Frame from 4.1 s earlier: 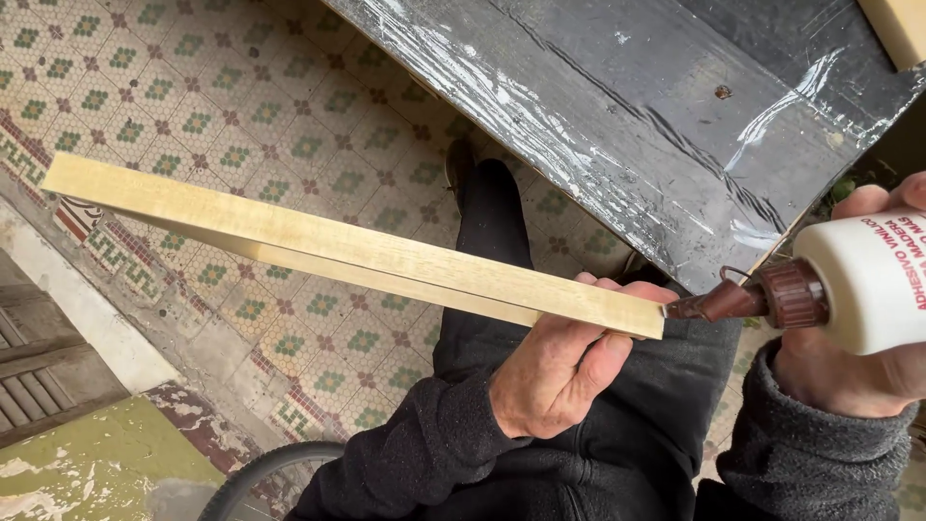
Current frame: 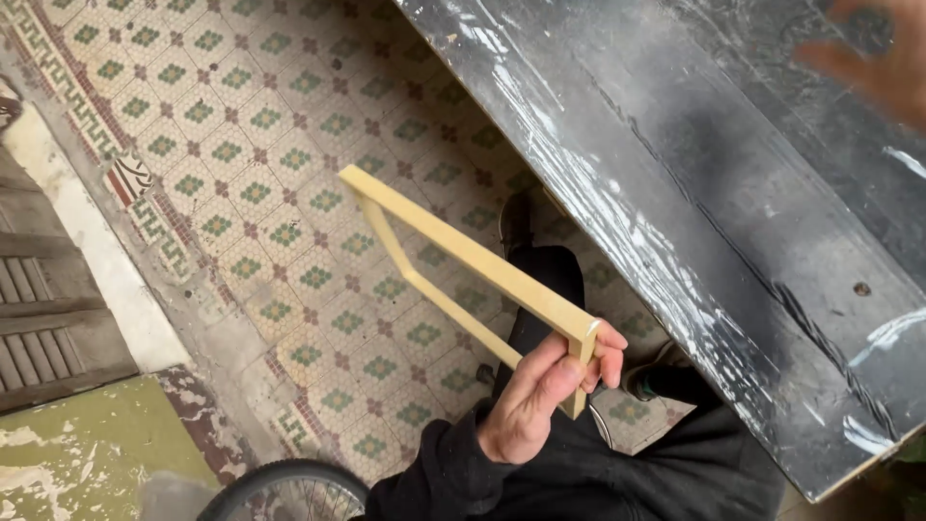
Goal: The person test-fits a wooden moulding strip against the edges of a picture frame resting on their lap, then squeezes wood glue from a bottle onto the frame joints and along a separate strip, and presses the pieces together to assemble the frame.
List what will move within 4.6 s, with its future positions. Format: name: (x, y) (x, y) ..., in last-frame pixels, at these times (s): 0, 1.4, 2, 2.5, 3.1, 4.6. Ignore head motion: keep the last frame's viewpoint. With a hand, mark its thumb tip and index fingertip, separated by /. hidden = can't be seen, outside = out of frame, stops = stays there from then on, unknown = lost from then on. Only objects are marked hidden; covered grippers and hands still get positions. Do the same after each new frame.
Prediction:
light wooden picture frame: (466, 258) (541, 296) (518, 302) (514, 297) (528, 303) (578, 343)
left hand: (573, 367)/(620, 352) (710, 495)/(734, 452) (717, 485)/(744, 452) (718, 488)/(746, 454) (733, 506)/(762, 468) (568, 354)/(606, 336)

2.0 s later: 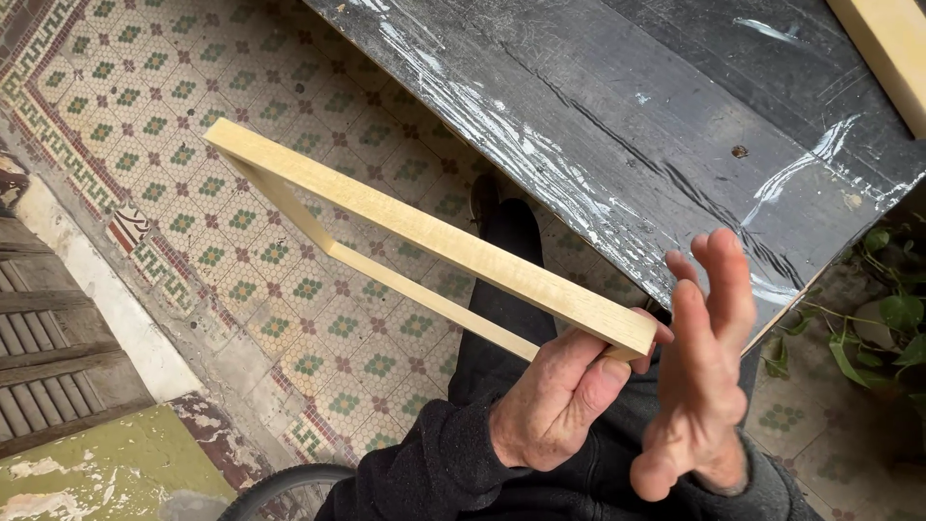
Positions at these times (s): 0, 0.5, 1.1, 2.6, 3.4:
light wooden picture frame: (431, 239) (429, 236) (434, 235) (455, 245) (426, 341)
left hand: (619, 362)/(653, 337) (624, 368)/(655, 338) (633, 375)/(665, 345) (447, 255)/(479, 236) (468, 367)/(448, 304)
right hand: (649, 488)/(684, 298) (616, 506)/(678, 311) outside/(705, 318) (587, 423)/(677, 294) (513, 369)/(589, 300)

